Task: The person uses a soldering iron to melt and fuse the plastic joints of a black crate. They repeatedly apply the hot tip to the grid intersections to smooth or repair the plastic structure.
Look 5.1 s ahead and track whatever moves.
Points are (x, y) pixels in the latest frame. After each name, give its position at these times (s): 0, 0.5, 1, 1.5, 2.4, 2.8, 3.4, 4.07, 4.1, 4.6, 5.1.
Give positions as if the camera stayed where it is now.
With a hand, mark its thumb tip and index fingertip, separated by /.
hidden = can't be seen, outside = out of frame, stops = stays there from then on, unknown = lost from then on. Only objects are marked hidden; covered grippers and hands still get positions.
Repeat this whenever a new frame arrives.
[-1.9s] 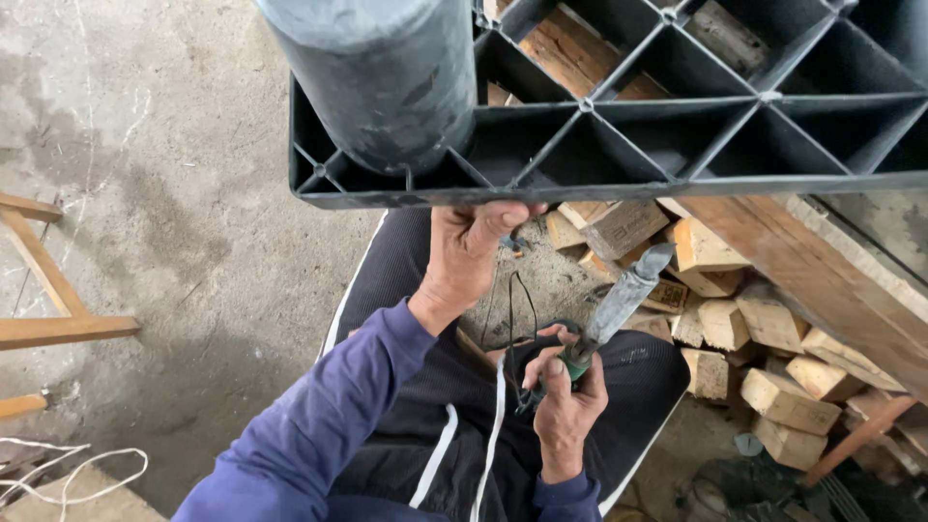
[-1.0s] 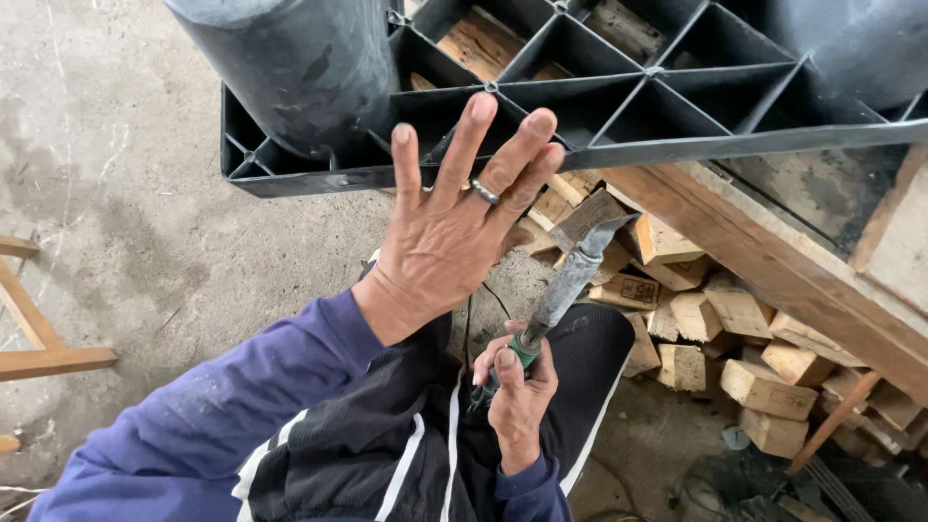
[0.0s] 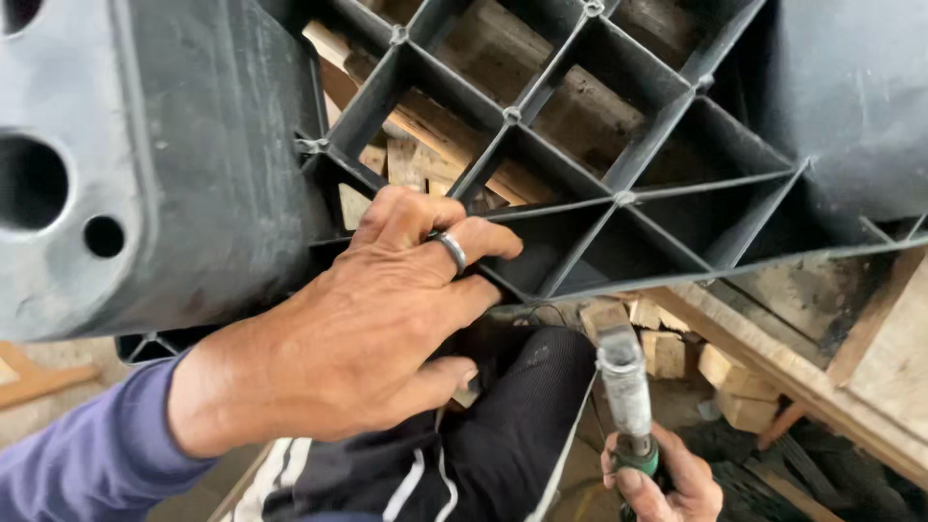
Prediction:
soldering iron with green and black handle: (632, 428) (678, 354) (541, 241) (507, 242) (508, 200) (492, 201) (495, 192) (498, 197) (499, 197) (491, 187) (473, 191)
left hand: (467, 365)/(480, 301) outside (244, 115)/(171, 72) (142, 125)/(39, 73) (438, 272)/(448, 259) (444, 272)/(449, 259) (449, 266)/(458, 256) stops
right hand: (623, 460)/(631, 415) (694, 433)/(695, 338) (622, 293)/(554, 198) (597, 281)/(500, 203) (584, 202)/(514, 156) (561, 202)/(492, 160) (558, 192)/(487, 156) (568, 200)/(490, 158) (569, 200)/(491, 159) (547, 185)/(486, 152) (527, 190)/(473, 154)

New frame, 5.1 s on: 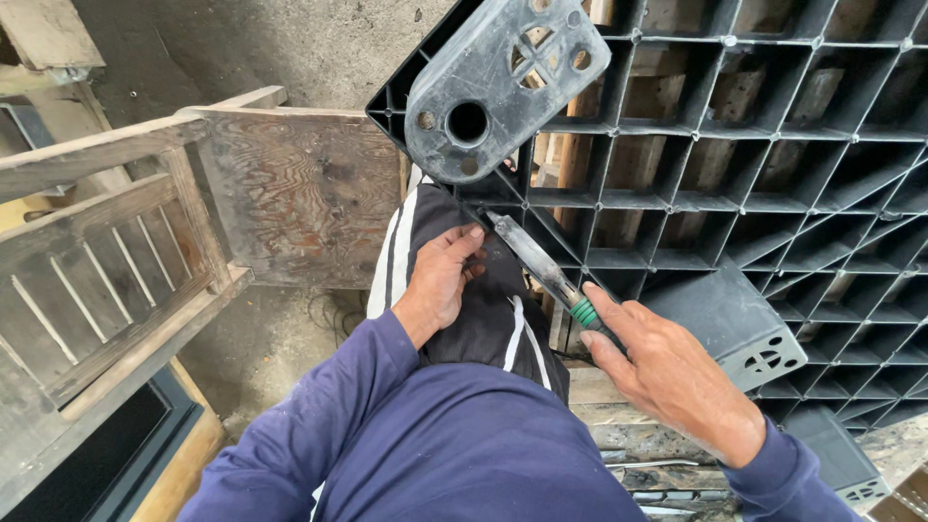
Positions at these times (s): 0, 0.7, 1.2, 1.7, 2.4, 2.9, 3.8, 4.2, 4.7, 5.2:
soldering iron with green and black handle: (568, 293) (568, 291) (566, 292) (563, 304) (544, 312) (543, 313) (551, 304) (619, 337) (598, 329) (583, 247)
left hand: (476, 232)/(482, 232) (478, 231)/(483, 233) (477, 230)/(482, 234) (458, 221)/(485, 233) (469, 217)/(487, 232) stops
right hand: (589, 342)/(590, 278) (589, 334)/(587, 272) (588, 335)/(586, 270) (581, 351)/(582, 290) (557, 366)/(565, 307) (553, 371)/(562, 311) (569, 360)/(571, 299) (629, 392)/(644, 326) (630, 398)/(617, 333) (686, 280)/(620, 227)

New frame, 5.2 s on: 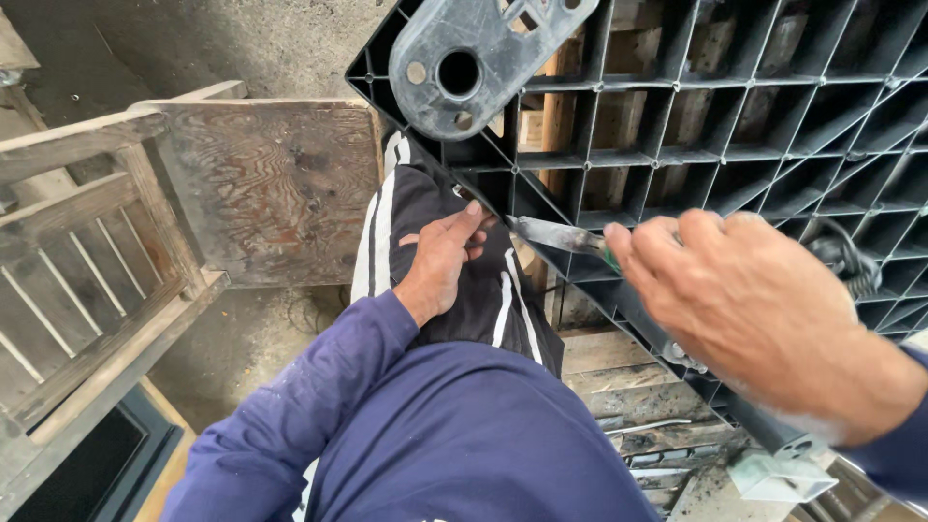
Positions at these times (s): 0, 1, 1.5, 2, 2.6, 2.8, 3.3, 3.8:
soldering iron with green and black handle: (592, 244) (585, 227) (595, 226) (597, 270) (567, 287) (563, 285) (564, 290) (559, 295)
left hand: (476, 208)/(495, 219) (476, 203)/(497, 226) (470, 208)/(500, 223) (472, 209)/(486, 206) (473, 220)/(481, 209) (470, 222)/(476, 206) (489, 236)/(494, 209) (488, 238)/(494, 215)
right hand: (688, 281)/(630, 227) (671, 241)/(616, 196) (680, 251)/(629, 196) (622, 322)/(623, 259) (587, 336)/(593, 284) (582, 331)/(586, 281) (582, 334)/(587, 285) (573, 336)/(583, 288)

